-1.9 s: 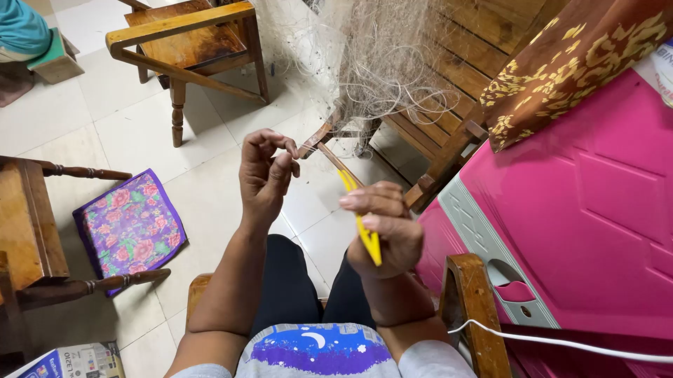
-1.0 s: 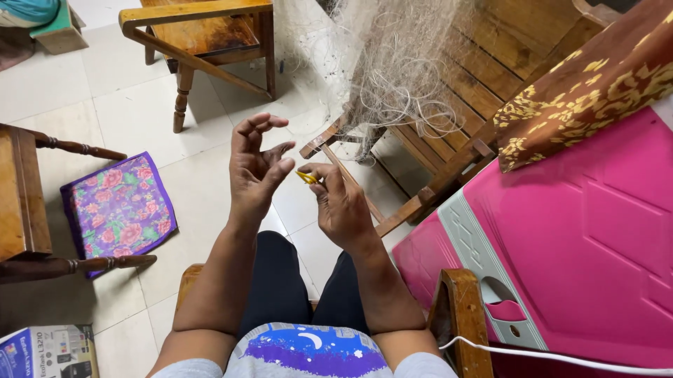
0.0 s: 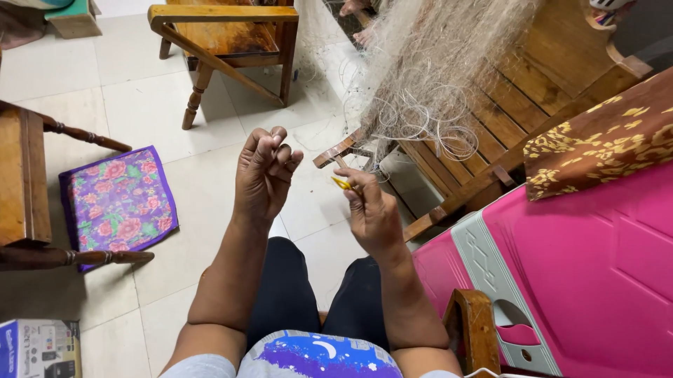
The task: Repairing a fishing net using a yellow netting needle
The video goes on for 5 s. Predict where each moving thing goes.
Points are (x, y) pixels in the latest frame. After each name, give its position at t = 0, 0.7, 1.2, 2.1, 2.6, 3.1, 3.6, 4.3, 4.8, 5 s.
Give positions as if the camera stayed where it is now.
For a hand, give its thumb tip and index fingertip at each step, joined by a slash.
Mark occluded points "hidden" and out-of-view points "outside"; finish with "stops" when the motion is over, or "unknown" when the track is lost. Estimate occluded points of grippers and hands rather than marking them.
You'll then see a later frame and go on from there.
yellow netting needle: (343, 184) (328, 142) (257, 128) (233, 113) (242, 108) (252, 98) (206, 151) (126, 53) (175, 8) (191, 3)
translucent fishing net: (426, 69) (405, 59) (391, 75) (394, 72) (395, 66) (389, 71) (395, 77) (418, 70) (445, 74) (450, 76)
left hand: (266, 139)/(272, 146) (246, 129)/(248, 131) (242, 132)/(244, 133) (248, 136)/(250, 137) (232, 125)/(241, 128) (240, 129)/(245, 135) (255, 140)/(236, 136) (253, 128)/(257, 133) (270, 130)/(273, 125) (275, 131)/(274, 131)
right hand: (349, 189)/(347, 187) (300, 144)/(307, 121) (257, 135)/(259, 134) (239, 114)/(243, 102) (239, 79)/(257, 98) (254, 110)/(245, 115) (206, 147)/(200, 148) (125, 60)/(141, 65) (183, 22)/(215, 33) (201, 23)/(216, 28)

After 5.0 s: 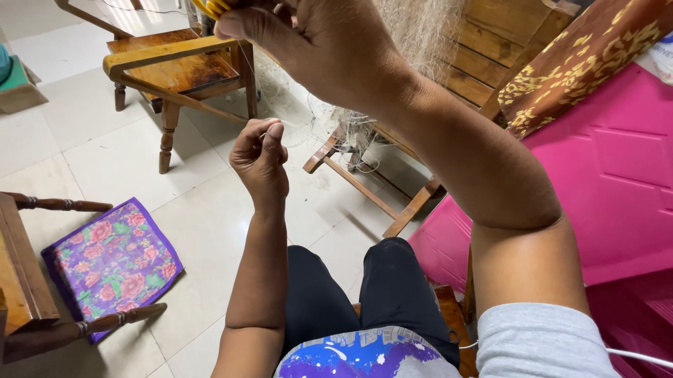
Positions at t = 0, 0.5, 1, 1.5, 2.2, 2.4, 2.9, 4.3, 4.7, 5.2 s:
yellow netting needle: (213, 7) (286, 87) (314, 119) (312, 119) (365, 230) (360, 180) (378, 177) (349, 144) (345, 134) (347, 132)
translucent fishing net: (421, 38) (416, 33) (397, 45) (397, 44) (390, 54) (392, 60) (394, 71) (403, 68) (409, 66) (415, 62)
left hand: (278, 127)/(276, 127) (278, 122)/(282, 125) (278, 122)/(282, 122) (296, 127)/(298, 134) (298, 124)/(299, 127) (308, 128)/(307, 131) (337, 152)/(329, 145) (292, 149)/(298, 149) (310, 150)/(310, 144) (318, 148)/(318, 150)
right hand: (225, 23)/(235, 26) (300, 74)/(287, 70) (324, 118)/(321, 113) (315, 119)/(319, 109) (365, 222)/(359, 228) (352, 159)/(345, 148) (350, 164)/(344, 159) (327, 137)/(316, 133) (316, 129)/(311, 127) (325, 126)/(320, 135)

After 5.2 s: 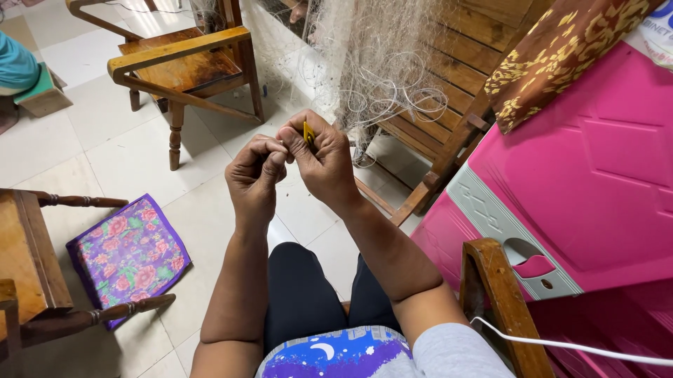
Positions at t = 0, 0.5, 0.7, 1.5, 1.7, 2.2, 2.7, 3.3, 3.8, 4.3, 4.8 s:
yellow netting needle: (308, 133) (327, 192) (339, 186) (313, 223) (333, 216) (306, 219) (261, 252) (271, 244) (312, 192) (317, 175) (338, 187)
translucent fishing net: (379, 57) (371, 59) (370, 58) (377, 60) (373, 58) (370, 57) (370, 61) (379, 62) (380, 68) (394, 68) (388, 67)
left hand: (283, 151)/(285, 152) (287, 150)/(287, 147) (269, 153)/(276, 151) (279, 166)/(281, 152) (254, 162)/(269, 147) (252, 152)/(252, 153) (253, 184)/(245, 192) (270, 186)/(250, 185) (294, 172)/(269, 186) (310, 162)/(291, 187) (295, 148)/(289, 183)
right hand: (283, 128)/(280, 138) (307, 180)/(292, 175) (313, 172)/(301, 170) (285, 215)/(275, 186) (311, 206)/(297, 178) (286, 225)/(275, 207) (255, 250)/(234, 223) (269, 243)/(246, 220) (318, 194)/(293, 187) (324, 177)/(319, 172) (348, 192)/(339, 183)

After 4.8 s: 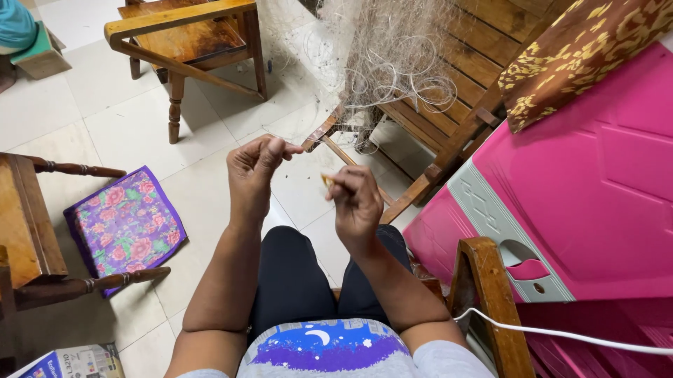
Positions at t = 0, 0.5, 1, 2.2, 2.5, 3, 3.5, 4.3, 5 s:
yellow netting needle: (328, 181) (317, 162) (330, 155) (382, 170) (421, 129) (415, 125) (344, 112) (333, 130) (364, 166)
translucent fishing net: (389, 55) (400, 60) (404, 51) (391, 41) (395, 41) (396, 38) (400, 32) (400, 37) (398, 39)
left hand: (283, 137)/(276, 173) (307, 145)/(307, 178) (304, 128)/(338, 151) (285, 139)/(283, 169) (287, 139)/(279, 171) (311, 136)/(273, 164) (309, 119)/(295, 163) (313, 129)/(294, 171) (299, 123)/(285, 164)
right hand: (338, 187)/(330, 176) (327, 165)/(326, 162) (331, 157)/(344, 145) (355, 176)/(350, 176) (375, 127)/(368, 130) (357, 116)/(353, 120) (354, 103)/(341, 75) (334, 128)/(346, 99) (363, 176)/(364, 170)

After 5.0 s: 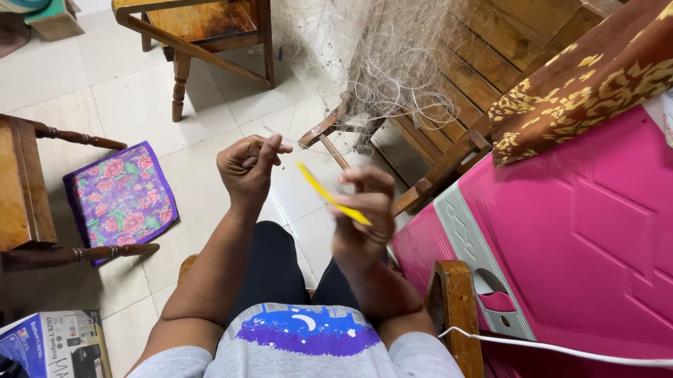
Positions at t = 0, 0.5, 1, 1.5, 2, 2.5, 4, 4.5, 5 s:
yellow netting needle: (334, 200) (351, 211) (377, 268) (400, 245) (492, 182) (550, 161) (343, 172) (245, 248) (271, 257)
translucent fishing net: (394, 61) (394, 62) (396, 62) (389, 48) (392, 56) (390, 82) (395, 74) (402, 77) (409, 73)
left hand: (282, 137)/(263, 177) (256, 142)/(262, 167) (261, 140)/(251, 167) (300, 144)/(278, 170) (398, 178)/(372, 197) (438, 194)/(412, 193) (413, 184)/(395, 178) (390, 164)/(372, 168) (370, 142)/(376, 159)
right hand: (331, 210)/(335, 202) (336, 214)/(339, 190) (337, 254)/(329, 252) (370, 227)/(356, 224) (491, 183)/(465, 147) (519, 159)/(492, 141) (337, 177)/(379, 163) (230, 259)/(213, 257) (251, 330)/(223, 319)

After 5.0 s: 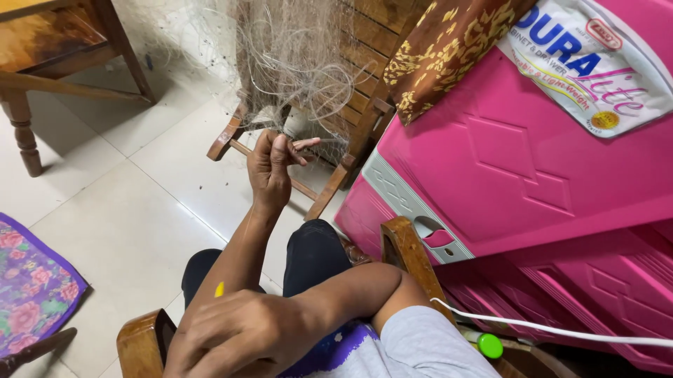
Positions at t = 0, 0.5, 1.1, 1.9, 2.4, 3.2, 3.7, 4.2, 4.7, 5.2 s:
yellow netting needle: (219, 294) (282, 156) (259, 171) (263, 235) (217, 266) (232, 280) (232, 312) (234, 314) (228, 310) (286, 269)
translucent fishing net: (294, 61) (278, 58) (280, 55) (287, 57) (307, 58) (307, 62) (305, 61) (303, 48) (302, 47) (295, 40)
left hand: (280, 138)/(291, 154) (233, 148)/(249, 161) (250, 153)/(258, 166) (247, 155)/(240, 167) (239, 157)/(219, 164) (228, 166)/(194, 176) (224, 156)/(198, 162) (233, 160)/(234, 158) (253, 155)/(250, 149) (251, 154)/(257, 151)
right hand: (226, 377)/outside (293, 163)/(283, 150) (264, 178)/(263, 160) (246, 242)/(229, 208) (191, 278)/(172, 231) (204, 299)/(192, 259) (188, 359)/(176, 287) (222, 319)/(190, 272) (222, 315)/(188, 265) (245, 330)/(228, 243)

